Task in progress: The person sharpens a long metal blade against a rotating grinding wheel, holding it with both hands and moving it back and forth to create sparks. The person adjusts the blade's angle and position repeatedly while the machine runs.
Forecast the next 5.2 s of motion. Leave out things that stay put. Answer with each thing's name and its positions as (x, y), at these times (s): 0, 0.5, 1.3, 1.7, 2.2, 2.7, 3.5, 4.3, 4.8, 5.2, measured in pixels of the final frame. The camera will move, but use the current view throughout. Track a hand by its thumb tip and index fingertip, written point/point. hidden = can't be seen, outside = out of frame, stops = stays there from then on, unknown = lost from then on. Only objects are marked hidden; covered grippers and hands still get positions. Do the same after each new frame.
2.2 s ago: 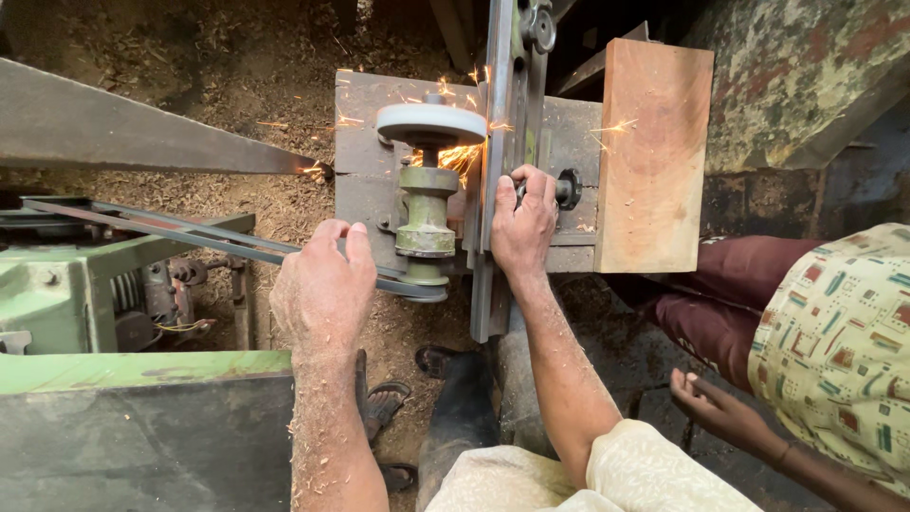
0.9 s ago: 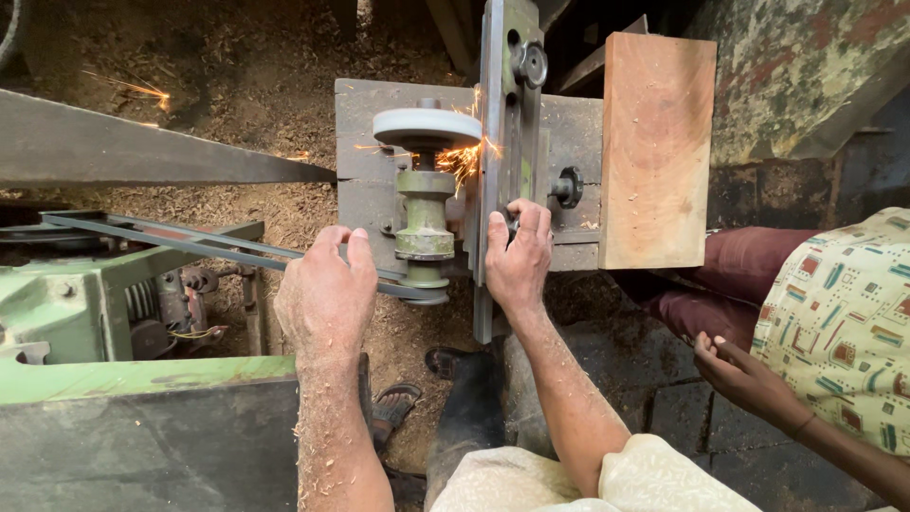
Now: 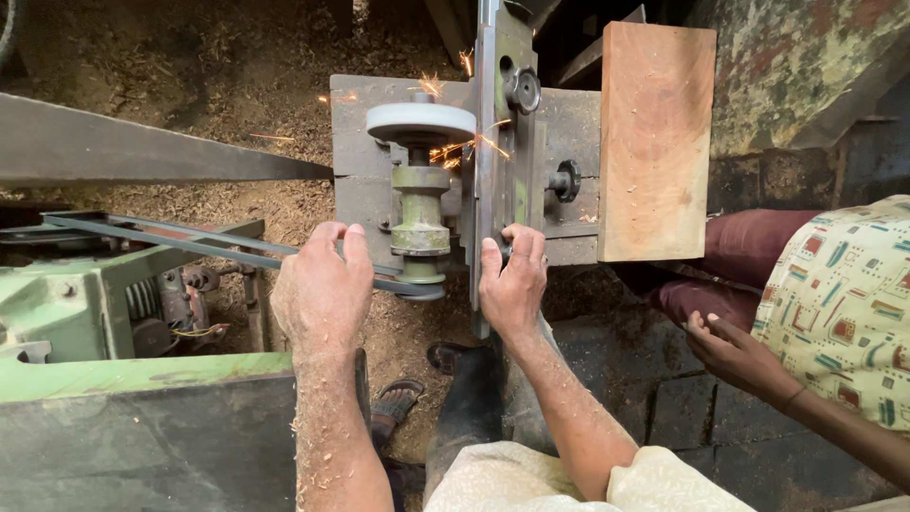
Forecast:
long metal blade clamped in green sliding holder: (499, 165) (505, 177) (503, 140) (513, 98) (507, 86) (504, 108) (498, 145) (504, 191) (505, 154) (508, 117)
left hand: (354, 229)/(342, 233) (356, 232)/(348, 236) (360, 235)/(352, 245) (360, 234)/(352, 245) (355, 230)/(348, 238) (354, 225)/(347, 234) (352, 228)/(344, 234) (353, 241)/(350, 250) stops
right hand: (488, 243)/(506, 232) (502, 241)/(526, 206) (503, 195)/(523, 161) (506, 150)/(527, 120) (508, 145)/(515, 159) (505, 167)/(511, 180) (497, 214)/(504, 225) (500, 240)/(504, 259) (505, 208)/(507, 229) (509, 160)/(506, 186)

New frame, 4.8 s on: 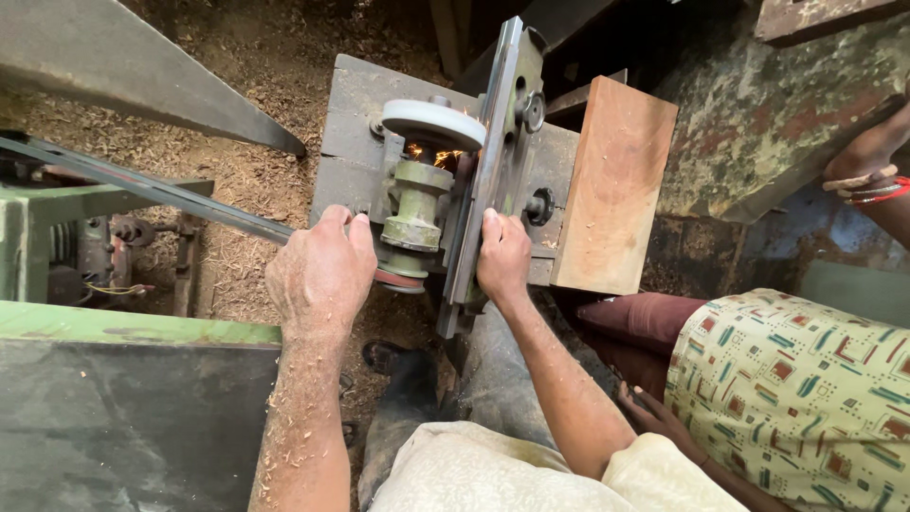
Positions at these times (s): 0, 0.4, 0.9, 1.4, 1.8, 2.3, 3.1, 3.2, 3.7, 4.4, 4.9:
long metal blade clamped in green sliding holder: (496, 162) (505, 128) (514, 104) (514, 104) (525, 90) (509, 116) (505, 136) (504, 137) (501, 150) (495, 165) (494, 178)
right hand: (492, 212)/(488, 232) (503, 169)/(494, 192) (552, 146)/(547, 165) (549, 178)/(539, 191) (518, 137)/(520, 159) (507, 169)/(506, 188) (504, 188)/(502, 206) (503, 190)/(501, 208) (499, 206)/(497, 223) (491, 226)/(492, 241) (488, 241)/(490, 256)

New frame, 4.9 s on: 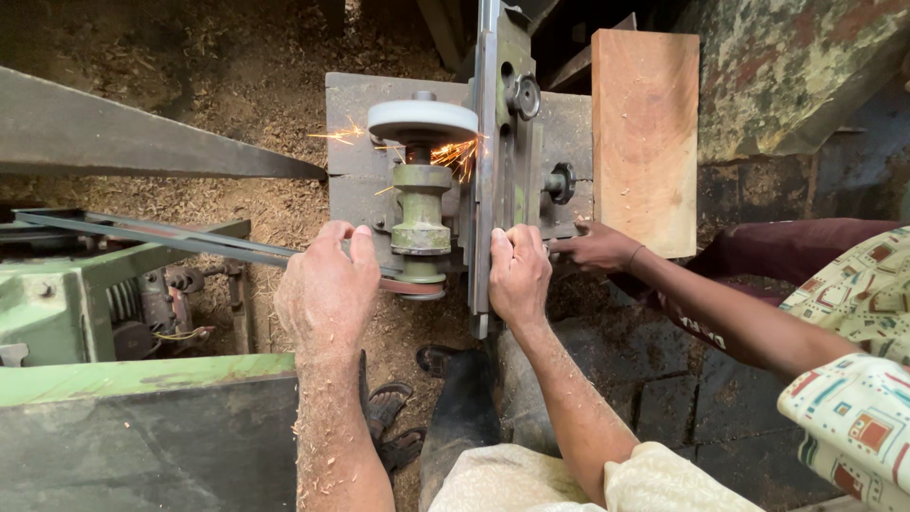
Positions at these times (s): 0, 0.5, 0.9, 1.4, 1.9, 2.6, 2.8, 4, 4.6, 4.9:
long metal blade clamped in green sliding holder: (498, 165) (502, 185) (503, 168) (505, 125) (511, 92) (509, 91) (509, 91) (505, 115) (503, 135) (500, 148)
right hand: (500, 231)/(505, 246) (506, 237)/(507, 261) (505, 216)/(508, 244) (510, 172)/(514, 201) (518, 134)/(520, 167) (569, 155)/(557, 164) (538, 144)/(538, 153) (505, 176)/(509, 193) (501, 199)/(506, 215) (499, 213)/(505, 228)

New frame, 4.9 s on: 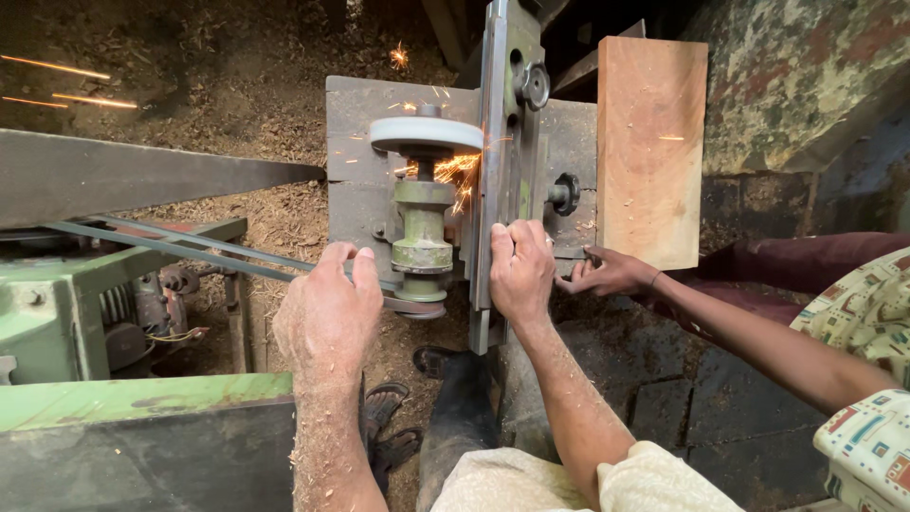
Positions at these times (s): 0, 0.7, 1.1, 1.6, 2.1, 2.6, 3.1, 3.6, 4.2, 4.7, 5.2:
long metal blade clamped in green sliding holder: (502, 158) (503, 185) (506, 206) (506, 199) (505, 189) (503, 180) (503, 169) (503, 159) (505, 146) (503, 131) (503, 110)
right hand: (500, 227)/(505, 242) (498, 259)/(507, 274) (516, 262)/(536, 224) (510, 255)/(534, 212) (507, 245)/(531, 203) (505, 236)/(528, 194) (505, 224)/(529, 182) (504, 215)/(528, 174) (507, 201)/(531, 160) (507, 184)/(529, 146) (505, 159)/(529, 121)

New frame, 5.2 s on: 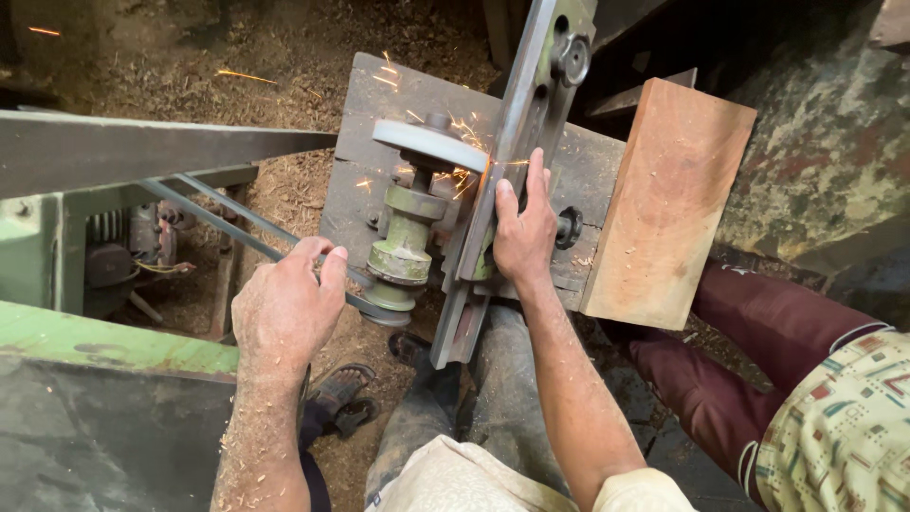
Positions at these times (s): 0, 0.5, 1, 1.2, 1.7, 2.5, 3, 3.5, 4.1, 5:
long metal blade clamped in green sliding holder: (522, 127) (528, 105) (510, 129) (507, 134) (501, 152) (498, 175) (494, 186) (486, 218) (490, 203) (495, 181)
left hand: (339, 253)/(328, 252) (333, 246)/(322, 242) (328, 239)/(318, 233) (328, 239)/(315, 230) (326, 241)/(316, 233) (330, 240)/(319, 232) (332, 240)/(319, 232) (327, 239)/(316, 234) (327, 245)/(318, 241) (329, 245)/(319, 242)
right hand: (505, 182)/(542, 148) (511, 175)/(509, 190) (496, 198)/(498, 208) (492, 204)/(495, 215) (485, 222)/(488, 230) (477, 248)/(481, 257) (473, 259)/(478, 266) (463, 288)/(469, 299) (475, 257)/(475, 280) (481, 235)/(481, 260)

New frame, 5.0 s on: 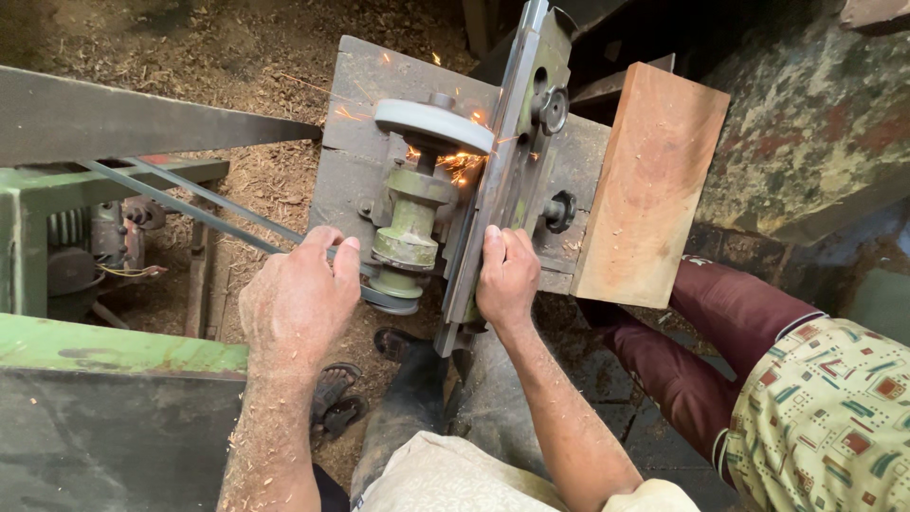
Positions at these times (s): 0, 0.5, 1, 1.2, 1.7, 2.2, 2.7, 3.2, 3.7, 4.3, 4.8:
long metal blade clamped in green sliding holder: (506, 174) (510, 160) (519, 130) (523, 112) (524, 98) (520, 122) (514, 135) (511, 147) (507, 157) (503, 171) (501, 178)
right hand: (494, 228)/(493, 253) (498, 215)/(495, 239) (510, 182)/(506, 207) (513, 162)/(508, 188) (525, 158)/(520, 171) (516, 182)/(512, 198) (510, 197)/(506, 211) (506, 208)/(502, 220) (502, 221)/(497, 233) (499, 237)/(494, 247) (496, 243)/(492, 254)

